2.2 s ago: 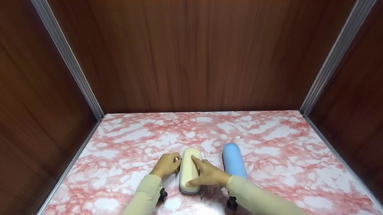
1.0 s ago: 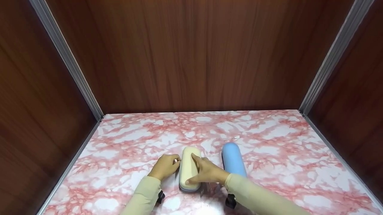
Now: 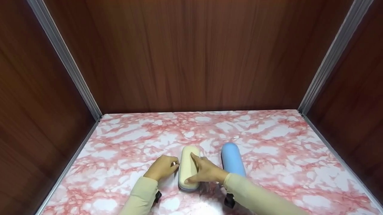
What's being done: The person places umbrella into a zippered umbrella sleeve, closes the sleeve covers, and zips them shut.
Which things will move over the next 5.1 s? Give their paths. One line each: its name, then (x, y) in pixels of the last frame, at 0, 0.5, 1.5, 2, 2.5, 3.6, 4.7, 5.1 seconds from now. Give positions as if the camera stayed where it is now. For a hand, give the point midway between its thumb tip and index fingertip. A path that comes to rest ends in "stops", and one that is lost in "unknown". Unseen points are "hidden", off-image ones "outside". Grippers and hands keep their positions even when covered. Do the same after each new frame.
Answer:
left hand: (181, 164) (181, 166) (180, 171) (180, 177) (179, 179) (179, 184) (180, 187) (181, 188)

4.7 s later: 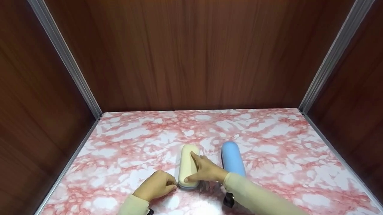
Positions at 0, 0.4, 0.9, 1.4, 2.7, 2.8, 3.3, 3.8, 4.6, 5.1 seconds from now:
left hand: (180, 186) (181, 187) (181, 188) (181, 189) (188, 159) stops
right hand: (192, 163) (191, 163) (192, 163) (192, 163) (192, 163) (192, 163) (192, 163) (194, 166) (187, 186) (185, 183)

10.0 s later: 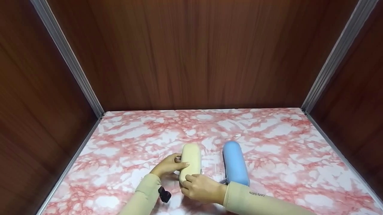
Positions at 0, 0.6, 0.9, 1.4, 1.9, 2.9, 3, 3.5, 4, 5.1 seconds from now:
right hand: (191, 187) (195, 187) (198, 186) (202, 184) (203, 183) (209, 175) (209, 174) (208, 175) (210, 175) (225, 165)

